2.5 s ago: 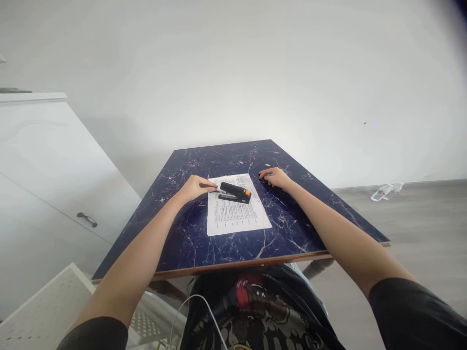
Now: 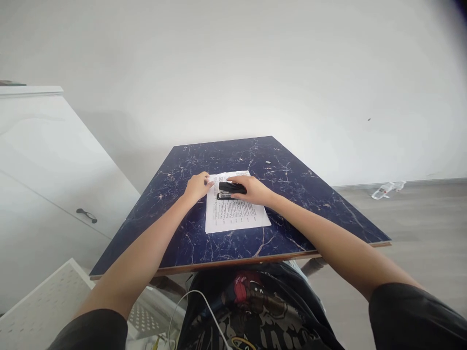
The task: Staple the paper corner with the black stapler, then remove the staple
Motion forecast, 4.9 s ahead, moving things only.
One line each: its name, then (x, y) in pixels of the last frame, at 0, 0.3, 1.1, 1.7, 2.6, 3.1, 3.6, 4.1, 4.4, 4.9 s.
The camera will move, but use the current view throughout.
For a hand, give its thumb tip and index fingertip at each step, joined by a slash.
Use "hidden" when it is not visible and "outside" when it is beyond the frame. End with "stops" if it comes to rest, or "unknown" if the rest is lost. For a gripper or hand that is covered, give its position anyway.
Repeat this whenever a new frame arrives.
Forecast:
black stapler with orange button: (233, 191) (233, 191) (265, 173) (264, 174) (257, 181) (255, 180) (251, 179) (248, 180) stops
printed white paper sheets: (235, 202) (235, 202) (227, 191) (230, 196) (228, 190) (230, 191) stops
left hand: (215, 185)/(212, 181) (213, 187)/(206, 184) (204, 172)/(204, 163) (213, 181)/(218, 177) (211, 177)/(217, 172) (213, 179)/(219, 174) (216, 180)/(221, 175) stops
right hand: (232, 196)/(226, 180) (235, 194)/(227, 184) (263, 174)/(258, 167) (259, 173)/(257, 169) (251, 181)/(247, 179) (253, 167)/(253, 178) (246, 170)/(256, 182) (245, 171)/(252, 184) stops

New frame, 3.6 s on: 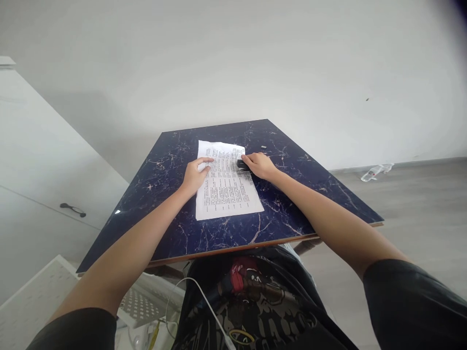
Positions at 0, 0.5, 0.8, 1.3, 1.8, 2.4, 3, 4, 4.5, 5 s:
black stapler with orange button: (246, 165) (242, 166) (242, 166) (241, 167) (239, 171) (254, 160) (225, 182) (289, 183) (289, 181) (250, 182)
printed white paper sheets: (225, 180) (225, 180) (225, 180) (225, 180) (224, 181) (227, 185) (225, 186) (281, 186) (281, 183) (243, 184)
left hand: (208, 167)/(214, 161) (209, 168)/(214, 162) (209, 168)/(214, 162) (209, 168)/(214, 162) (209, 169)/(214, 163) (210, 174)/(210, 170) (211, 175)/(211, 170) (201, 165)/(200, 164) (200, 166)/(200, 166) (153, 164)/(149, 161)
right hand: (240, 155)/(251, 168) (239, 157)/(246, 170) (240, 157)/(248, 170) (239, 159)/(247, 170) (236, 164)/(243, 174) (248, 157)/(254, 161) (217, 180)/(226, 177) (297, 165)/(281, 167) (257, 160)/(257, 149) (225, 161)/(228, 152)

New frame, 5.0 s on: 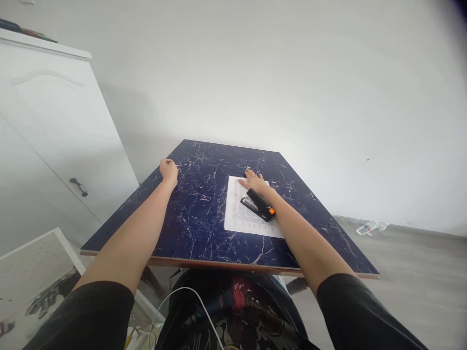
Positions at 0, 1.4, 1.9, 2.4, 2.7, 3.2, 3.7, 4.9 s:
black stapler with orange button: (258, 205) (243, 207) (245, 207) (245, 207) (245, 207) (246, 208) (242, 192) (238, 191)
printed white paper sheets: (252, 205) (239, 208) stops
left hand: (175, 164)/(172, 161) (176, 152)/(167, 163) (217, 184)/(202, 182) (216, 175)/(199, 180) (219, 180)/(204, 184) (224, 183)/(222, 183) (225, 206)/(234, 189) (224, 202)/(227, 182)
right hand: (239, 180)/(243, 172) (231, 190)/(222, 183) (232, 190)/(224, 184) (232, 195)/(221, 188) (234, 195)/(222, 188) (248, 204)/(244, 202) (245, 197)/(244, 192) (257, 189)/(245, 187)

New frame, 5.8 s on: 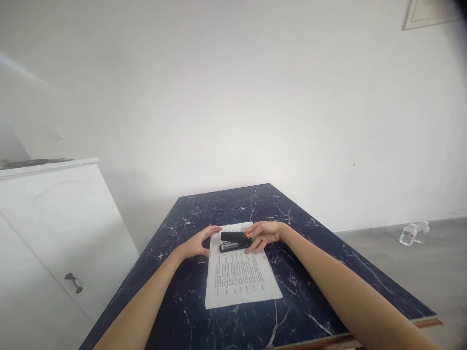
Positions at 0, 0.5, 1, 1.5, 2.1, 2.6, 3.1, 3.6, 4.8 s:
black stapler with orange button: (236, 240) (236, 240) (235, 240) (236, 239) (236, 239) (233, 221) (228, 220) (235, 235) (236, 236)
small strip of metal staples: hidden hidden hidden hidden hidden hidden (204, 228) (207, 217) hidden
left hand: (213, 256)/(221, 228) (209, 256)/(220, 226) (216, 255)/(220, 246) (216, 253)/(219, 248) (214, 253)/(218, 248) (187, 213)/(205, 213) (192, 217)/(207, 216) (206, 219)/(207, 215) (192, 231)/(192, 226)
right hand: (250, 236)/(242, 238) (250, 237)/(242, 237) (248, 244)/(237, 235) (250, 246)/(239, 239) (245, 250)/(240, 242) (237, 225)/(236, 221) (237, 221)/(233, 218) (236, 244)/(240, 238) (269, 216)/(269, 217)

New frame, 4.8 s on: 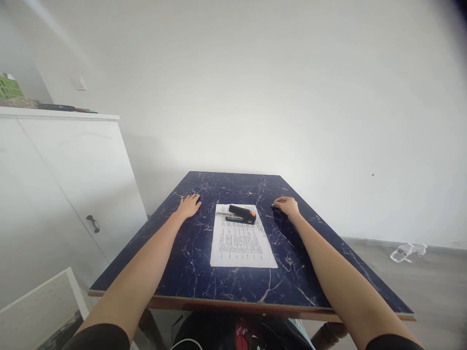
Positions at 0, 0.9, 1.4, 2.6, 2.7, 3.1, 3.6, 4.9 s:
small strip of metal staples: hidden hidden (211, 199) (225, 212) (225, 212) (224, 213) hidden hidden
left hand: (200, 202)/(200, 198) (204, 198)/(207, 201) (212, 195)/(211, 200) (224, 214)/(226, 212) (224, 214)/(225, 212) (223, 215)/(225, 214) (216, 215)/(219, 210) (230, 218)/(231, 208)
right hand: (275, 204)/(275, 204) (274, 205)/(272, 203) (275, 206)/(271, 203) (278, 207)/(271, 203) (278, 207)/(271, 203) (277, 207)/(271, 203) (277, 205)/(272, 199) (240, 216)/(239, 212)

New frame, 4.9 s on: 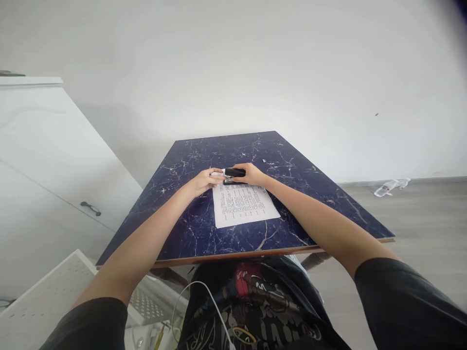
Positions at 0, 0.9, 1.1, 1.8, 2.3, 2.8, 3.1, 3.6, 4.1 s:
black stapler with orange button: (235, 175) (234, 176) (234, 175) (262, 163) (258, 168) (252, 172) (254, 171) (250, 172) (248, 173)
printed white paper sheets: (242, 199) (241, 197) (240, 195) (223, 185) stops
left hand: (222, 183)/(222, 174) (214, 179)/(212, 180) (212, 176)/(212, 176) (199, 167)/(202, 159) (201, 164)/(209, 164) stops
right hand: (232, 180)/(232, 176) (232, 181)/(230, 175) (231, 180)/(231, 173) (257, 164)/(259, 162) (253, 172)/(253, 169) (239, 164)/(254, 172) (242, 159)/(255, 170) (239, 161)/(251, 171) (238, 164)/(247, 176)

